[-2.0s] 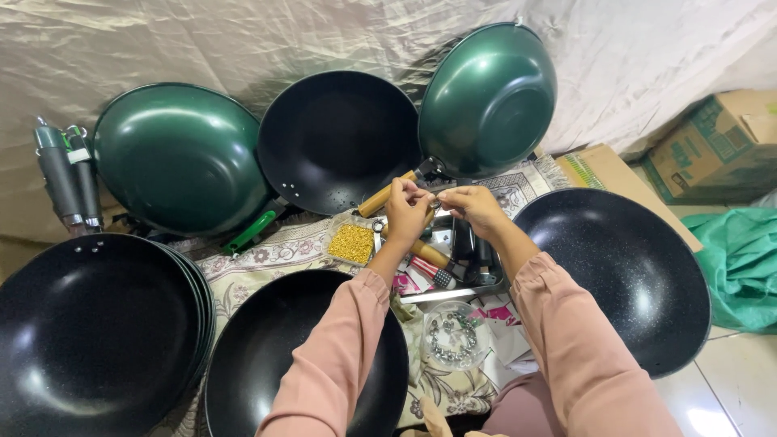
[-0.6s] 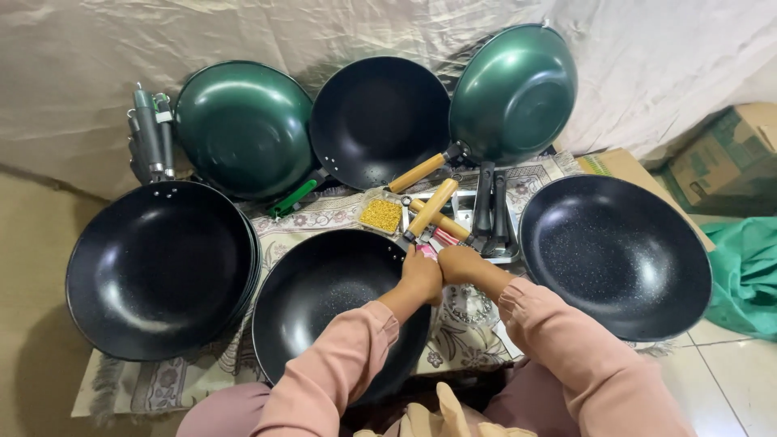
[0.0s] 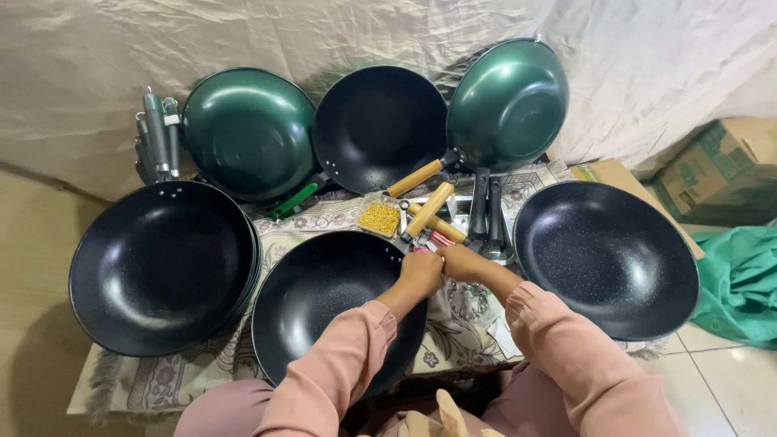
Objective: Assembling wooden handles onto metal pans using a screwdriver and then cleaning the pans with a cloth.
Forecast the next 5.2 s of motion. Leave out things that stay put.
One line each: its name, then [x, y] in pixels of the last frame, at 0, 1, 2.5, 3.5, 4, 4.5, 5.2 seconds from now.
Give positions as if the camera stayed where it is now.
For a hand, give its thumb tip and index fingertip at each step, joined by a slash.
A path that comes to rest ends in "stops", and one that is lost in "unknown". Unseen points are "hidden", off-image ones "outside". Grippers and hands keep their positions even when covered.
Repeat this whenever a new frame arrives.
off-white cleaning cloth: hidden [409, 255] [393, 244] [405, 237] [388, 300] [376, 249] [353, 290]
left hand: [438, 278]/[432, 269] [411, 252]/[387, 203] [375, 255]/[376, 232] [347, 239]/[348, 233] [338, 234]/[331, 230] [341, 233]/[331, 233] [390, 317]/[372, 283]
right hand: [442, 271]/[438, 267] [412, 248]/[405, 230] [396, 257]/[391, 245] [407, 263]/[394, 254] [399, 328]/[386, 329] [384, 268]/[370, 254] [447, 247]/[421, 232]

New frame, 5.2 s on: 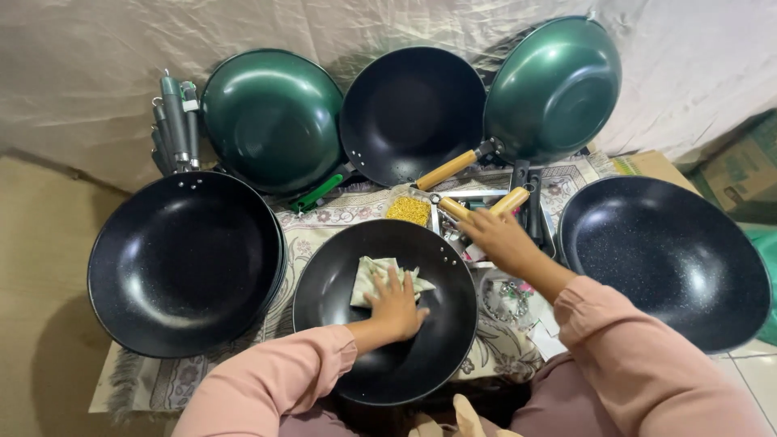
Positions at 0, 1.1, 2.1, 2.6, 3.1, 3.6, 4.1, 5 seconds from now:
black wok with wooden handle: [385, 312] [381, 307] [376, 301] stops
off-white cleaning cloth: [386, 283] [398, 244] [416, 302] [389, 244] [322, 277] [395, 297] [404, 270] [458, 265]
left hand: [425, 312]/[405, 276] [391, 270]/[412, 243] [425, 326]/[430, 306] [393, 262]/[404, 247] [342, 283]/[344, 281] [411, 309]/[411, 308] [389, 277]/[408, 262] [447, 286]/[455, 265]
right hand: [486, 240]/[459, 223] [493, 250]/[483, 229] [495, 258]/[489, 234] stops

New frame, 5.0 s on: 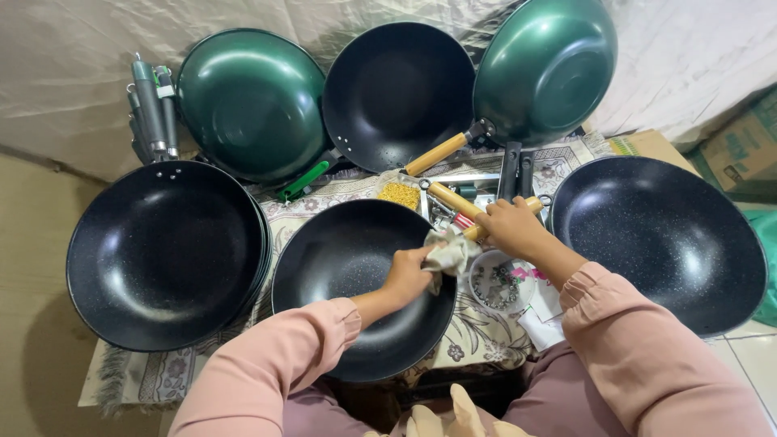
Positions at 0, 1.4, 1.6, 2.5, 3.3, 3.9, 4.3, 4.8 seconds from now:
off-white cleaning cloth: [448, 252] [328, 266] [340, 326] [334, 261] [405, 230] [309, 287] [357, 324] [412, 293]
left hand: [436, 275]/[445, 252] [314, 271]/[316, 273] [332, 341]/[334, 325] [328, 257]/[333, 256] [394, 231]/[395, 230] [310, 288]/[308, 270] [352, 333]/[353, 320] [401, 297]/[403, 289]

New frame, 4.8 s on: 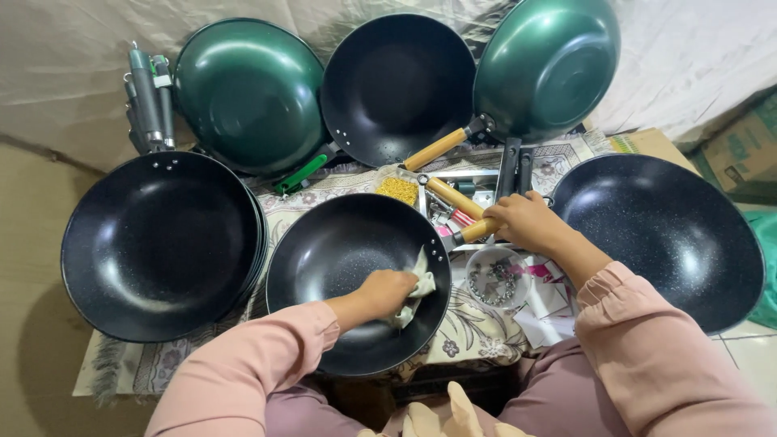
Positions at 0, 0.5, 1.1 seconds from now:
off-white cleaning cloth: [414, 289] [434, 245] [336, 229]
left hand: [402, 293]/[405, 285] [428, 240]/[428, 242] [329, 229]/[328, 235]

